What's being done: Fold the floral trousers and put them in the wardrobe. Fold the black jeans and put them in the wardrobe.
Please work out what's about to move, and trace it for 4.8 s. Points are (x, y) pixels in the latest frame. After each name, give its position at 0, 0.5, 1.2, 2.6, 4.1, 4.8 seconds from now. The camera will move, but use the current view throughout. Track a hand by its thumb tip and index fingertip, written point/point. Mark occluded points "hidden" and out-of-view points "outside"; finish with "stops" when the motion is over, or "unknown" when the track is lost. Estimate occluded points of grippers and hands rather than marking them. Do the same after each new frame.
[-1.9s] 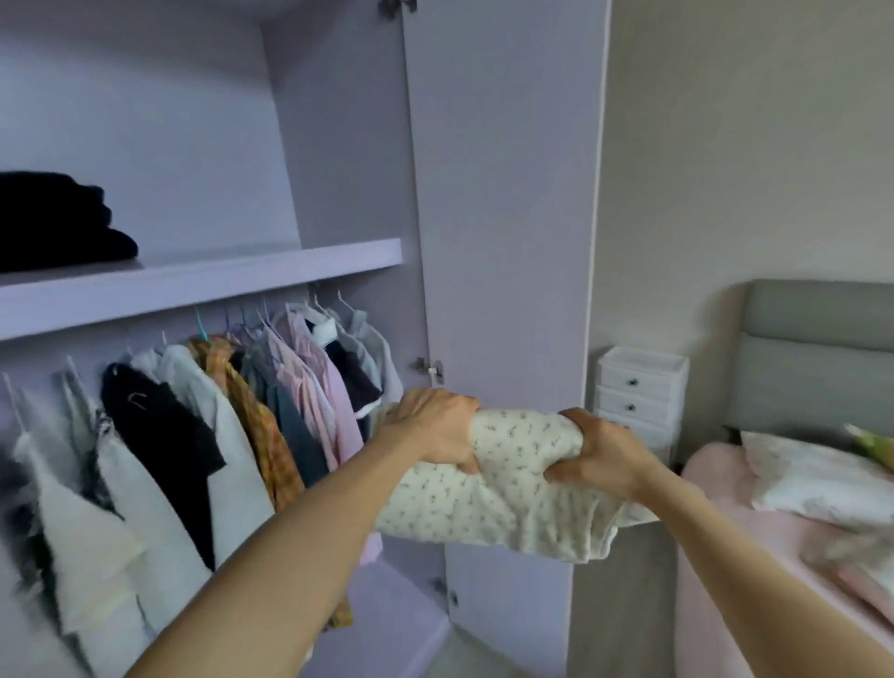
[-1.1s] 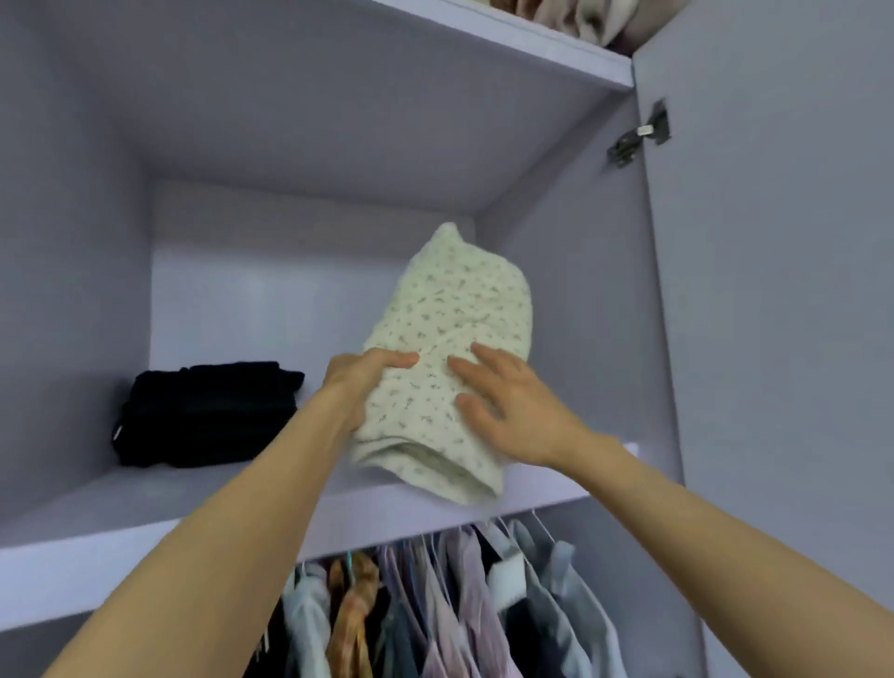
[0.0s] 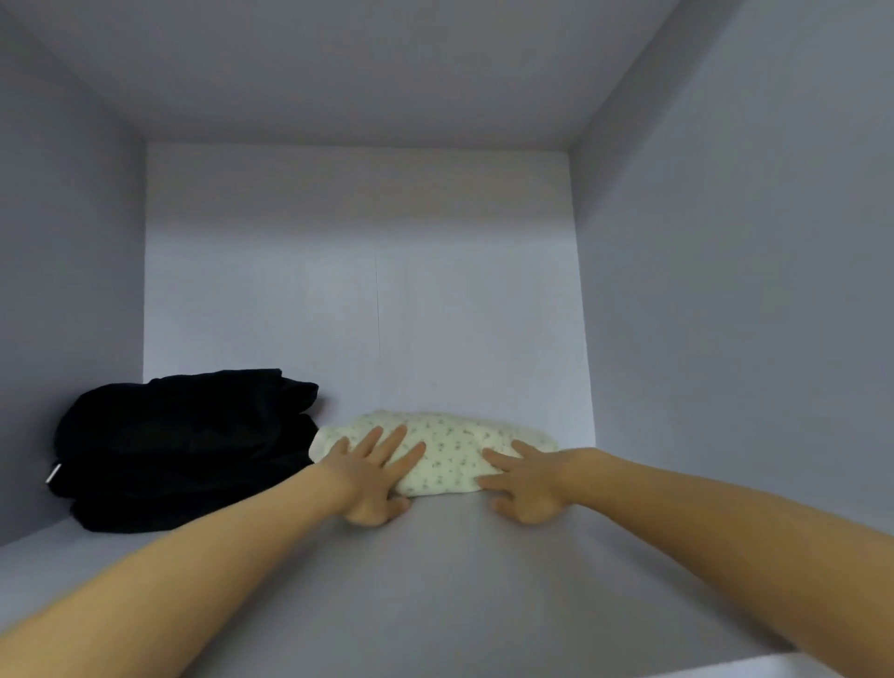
cream floral trousers: (440, 452) (414, 506) stops
left hand: (408, 499)/(422, 442) (383, 410)/(376, 388) unknown
right hand: (493, 498)/(474, 470) (468, 436)/(454, 444) unknown

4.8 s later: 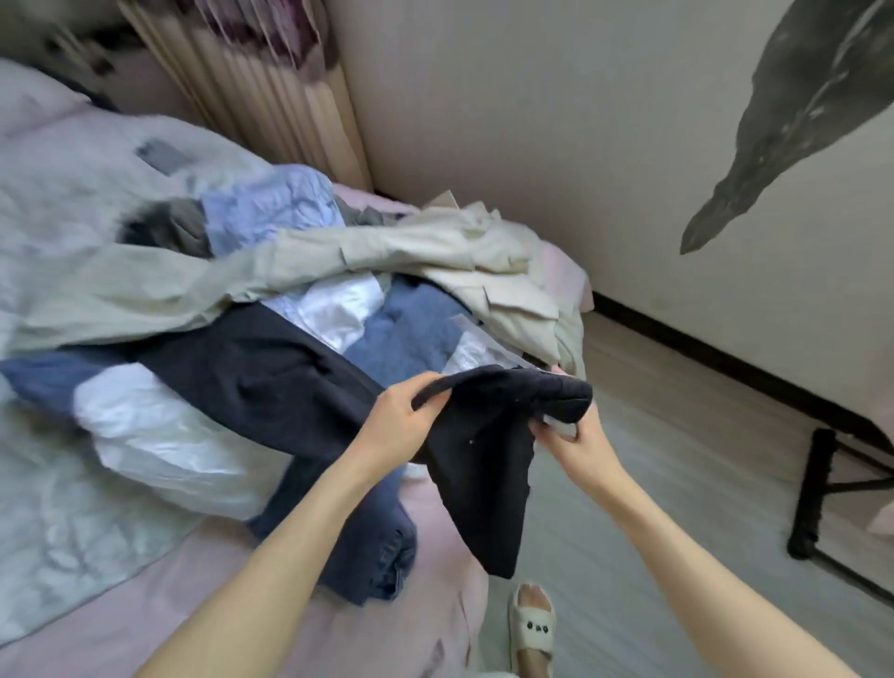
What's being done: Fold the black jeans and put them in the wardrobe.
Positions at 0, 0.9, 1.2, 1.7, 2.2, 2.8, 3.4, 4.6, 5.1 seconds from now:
black jeans: (370, 405) (475, 566) outside outside hidden hidden hidden outside (38, 676)
left hand: (446, 385)/(464, 386) outside unknown
right hand: (535, 421)/(540, 376) outside outside/(594, 629) unknown

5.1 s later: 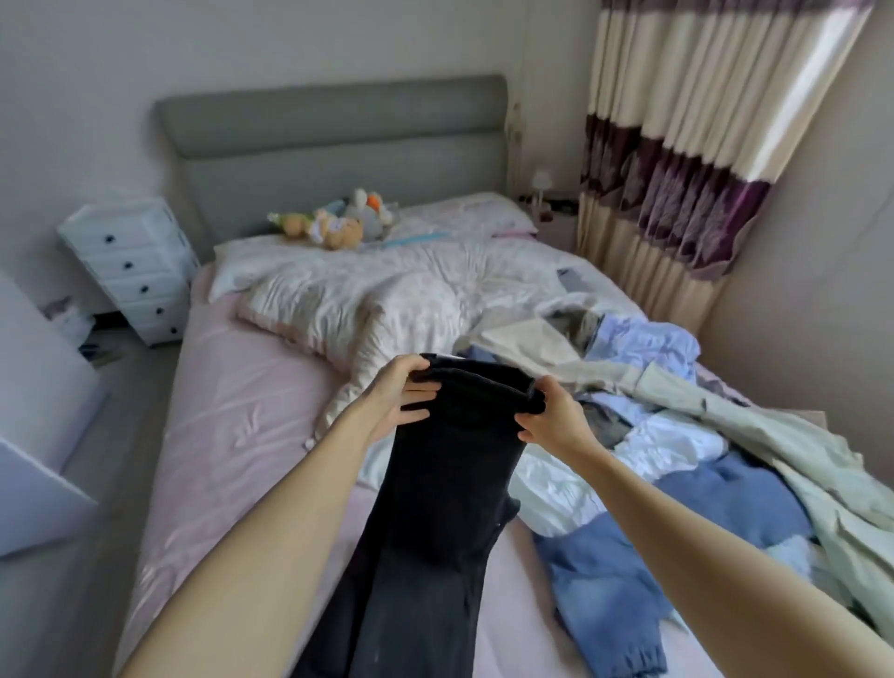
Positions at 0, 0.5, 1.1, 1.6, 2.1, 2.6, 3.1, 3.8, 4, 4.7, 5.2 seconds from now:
black jeans: (433, 517) (421, 549) (421, 591) (395, 583) (387, 663) (376, 647) (422, 525) (424, 549) (428, 548) outside outside
left hand: (429, 364)/(436, 370) (412, 463)/(405, 460) (439, 554)/(437, 518) (326, 520)/(336, 519) (397, 656)/(369, 600) (368, 617)/(339, 586) (400, 516)/(388, 501) (416, 521)/(374, 500) (415, 519)/(382, 515) outside outside
right hand: (522, 416)/(523, 395) (475, 496)/(475, 476) (456, 459)/(464, 436) (434, 549)/(412, 524) (427, 599)/(441, 556) (391, 590)/(383, 569) (455, 482)/(454, 466) (458, 551)/(488, 535) (450, 541)/(459, 545) (386, 657)/(383, 628) outside

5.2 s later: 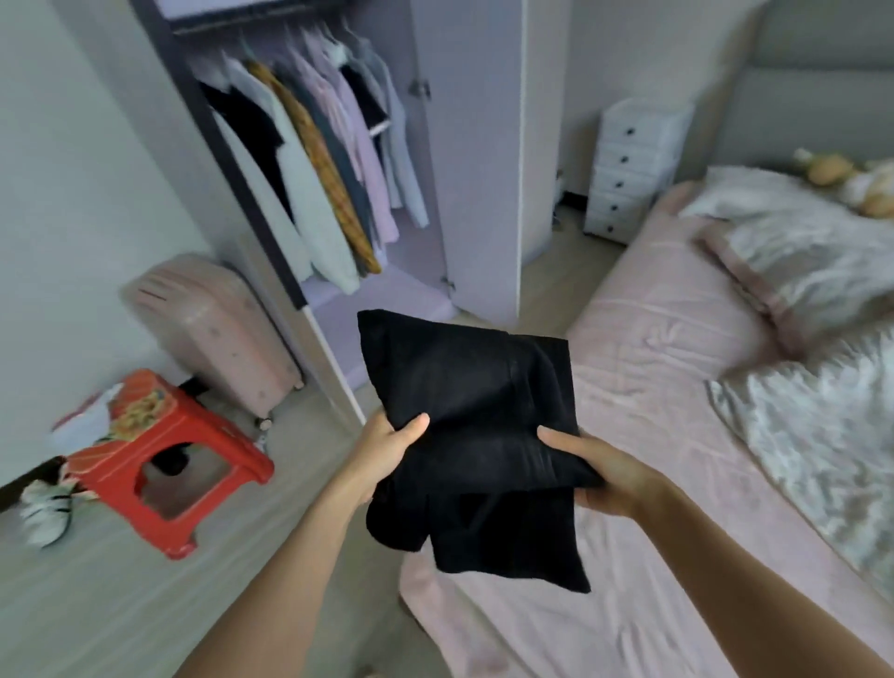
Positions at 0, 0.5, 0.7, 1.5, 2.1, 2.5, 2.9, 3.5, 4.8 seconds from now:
black jeans: (479, 440) (309, 264) (318, 260) (380, 57) outside outside outside outside outside
left hand: (429, 412)/(428, 394) (261, 243)/(263, 222) (278, 234)/(278, 217) (344, 43)/(331, 33) outside outside (189, 0)/outside outside outside
right hand: (533, 434)/(519, 426) (363, 253)/(367, 284) (356, 234)/(370, 264) (415, 47)/(418, 35) outside outside (240, 24)/outside outside outside

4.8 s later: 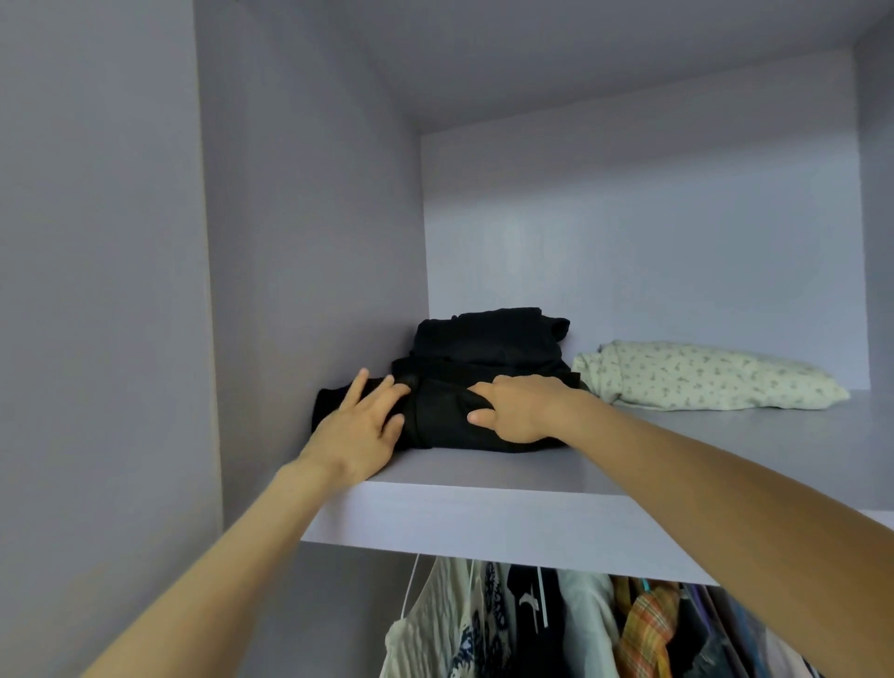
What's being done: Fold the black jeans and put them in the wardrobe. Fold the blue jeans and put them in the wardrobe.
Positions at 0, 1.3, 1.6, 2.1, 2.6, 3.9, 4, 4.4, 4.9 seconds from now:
black jeans: (440, 415) (487, 455) hidden hidden hidden hidden hidden hidden hidden
left hand: (398, 412)/(405, 381) outside unknown
right hand: (467, 409)/(464, 387) outside unknown

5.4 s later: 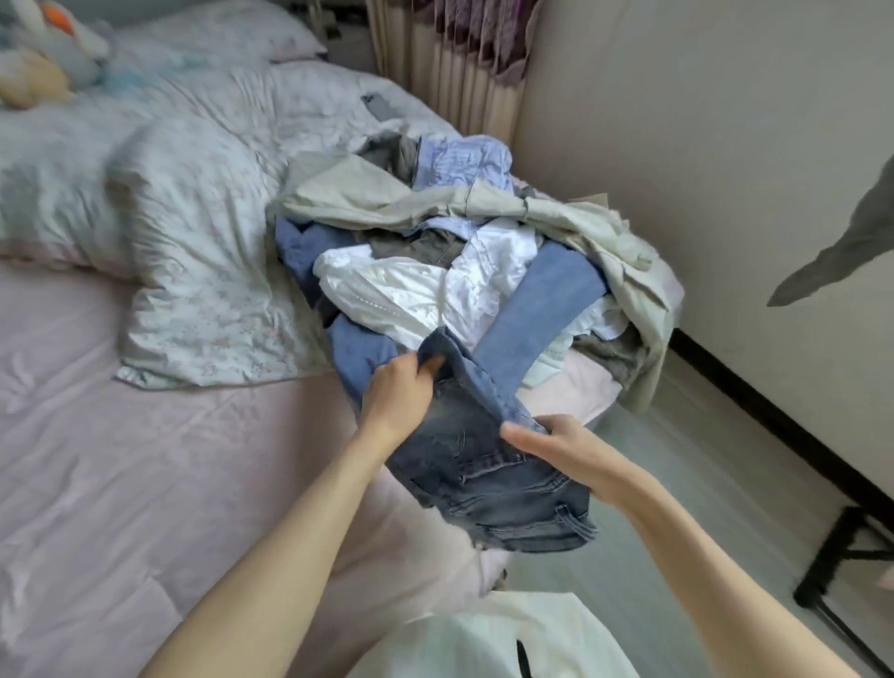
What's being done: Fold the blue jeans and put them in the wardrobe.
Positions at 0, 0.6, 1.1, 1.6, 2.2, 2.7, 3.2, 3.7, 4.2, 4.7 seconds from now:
blue jeans: (475, 433) (479, 393) (479, 357) (562, 512) outside outside outside outside outside outside
left hand: (434, 350)/(422, 381) (446, 344)/(403, 282) (460, 355)/(392, 298) outside/(464, 646) outside unknown
right hand: (495, 426)/(502, 449) (532, 365)/(544, 387) (527, 230)/(516, 232) (856, 590)/(858, 577) outside unknown

